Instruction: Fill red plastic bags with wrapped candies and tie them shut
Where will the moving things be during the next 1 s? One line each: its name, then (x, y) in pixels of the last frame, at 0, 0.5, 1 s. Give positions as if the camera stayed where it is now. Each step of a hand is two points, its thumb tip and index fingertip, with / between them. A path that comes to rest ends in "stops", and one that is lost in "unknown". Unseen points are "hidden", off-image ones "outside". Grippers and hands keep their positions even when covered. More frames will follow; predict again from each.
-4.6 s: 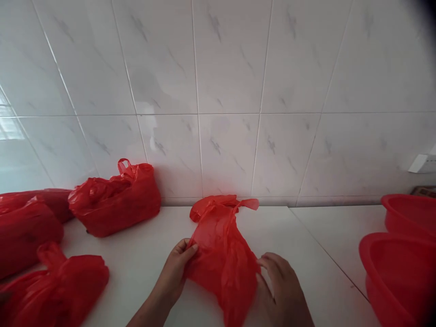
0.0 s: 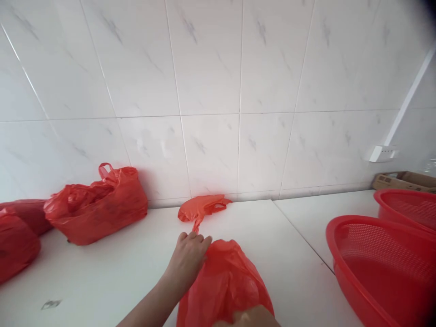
red plastic bag: (225, 283) (239, 284) (235, 292)
left hand: (201, 256)/(213, 247) (201, 303)/(197, 308) (197, 320)/(207, 314)

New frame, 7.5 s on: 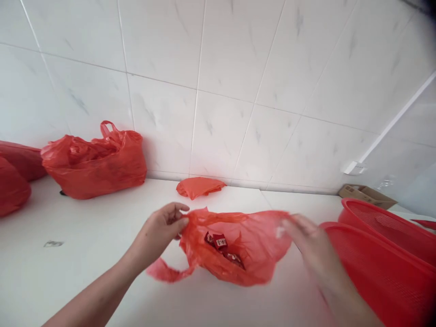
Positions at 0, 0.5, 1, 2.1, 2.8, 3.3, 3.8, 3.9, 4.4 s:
red plastic bag: (232, 247) (217, 250) (210, 249) (221, 230) (209, 236) (223, 236) (226, 239) stops
handful of red wrapped candies: (223, 250) (210, 255) (209, 256) hidden hidden hidden hidden hidden hidden
left hand: (187, 221)/(189, 214) (157, 216)/(160, 203) (203, 259)/(194, 220) (190, 212)/(202, 191) (206, 203)/(200, 212) (223, 245)/(218, 209) (210, 213)/(214, 221) (210, 212)/(218, 226) (218, 219)/(210, 225)
right hand: (286, 221)/(283, 228) (294, 228)/(291, 206) (233, 242)/(232, 212) (245, 202)/(234, 199) (224, 233)/(225, 204) (230, 210)/(222, 222) (251, 214)/(230, 253) (257, 216)/(232, 253) (225, 224)/(218, 210)

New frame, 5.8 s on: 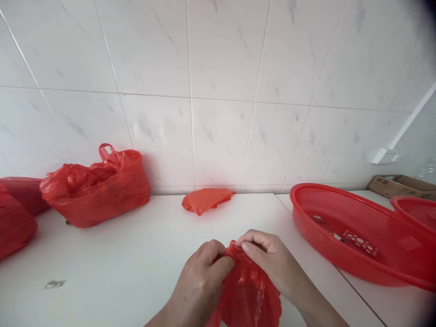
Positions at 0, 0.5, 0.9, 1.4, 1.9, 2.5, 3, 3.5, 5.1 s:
red plastic bag: (247, 291) (253, 278) (256, 278) (221, 280) outside hidden hidden hidden hidden
red plastic bag: (207, 200) (207, 200) (207, 200) (207, 200) (207, 200) (213, 197) (258, 230) (244, 246) (249, 244)
left hand: (217, 262)/(228, 273) (239, 280)/(247, 278) (262, 320)/(265, 314) (199, 300)/(216, 287) (28, 316)/(54, 262) (206, 208)/(201, 198) (233, 236)/(229, 234) (232, 233)/(236, 226) (237, 235)/(236, 238)
right hand: (243, 244)/(235, 250) (260, 225)/(253, 218) (256, 233)/(253, 233) (255, 238)/(253, 239) (253, 239)/(250, 241) (253, 237)/(250, 240) unknown

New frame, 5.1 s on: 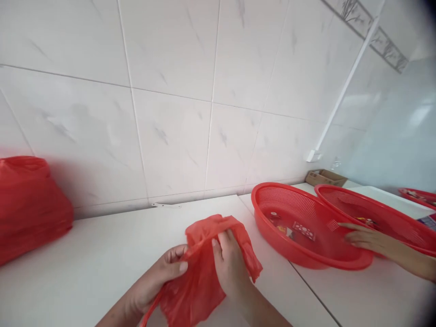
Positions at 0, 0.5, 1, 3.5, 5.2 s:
red plastic bag: (204, 271) (200, 266) (194, 311) (213, 294) (201, 287)
handful of assorted wrapped candies: (287, 231) (287, 231) (287, 231) (295, 220) (206, 268)
left hand: (189, 264)/(189, 267) (157, 221)/(153, 225) (155, 313)/(188, 290) (161, 303)/(170, 269) (162, 300)/(171, 269)
right hand: (213, 242)/(206, 235) (220, 251)/(219, 265) outside/(204, 312) (295, 217)/(284, 215) (295, 238)/(301, 247)

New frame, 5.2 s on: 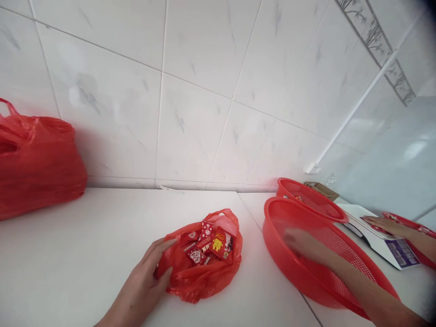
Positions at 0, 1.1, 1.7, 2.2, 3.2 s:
red plastic bag: (202, 259) (218, 252) (236, 300) (239, 320) (228, 302)
left hand: (167, 265)/(177, 241) (145, 200)/(150, 208) (178, 185)/(188, 196) (244, 248)/(251, 221) (213, 258)/(217, 268)
right hand: (287, 233)/(291, 241) (294, 184)/(291, 189) (324, 212)/(299, 217) (249, 231)/(241, 250) (236, 251)/(222, 245)

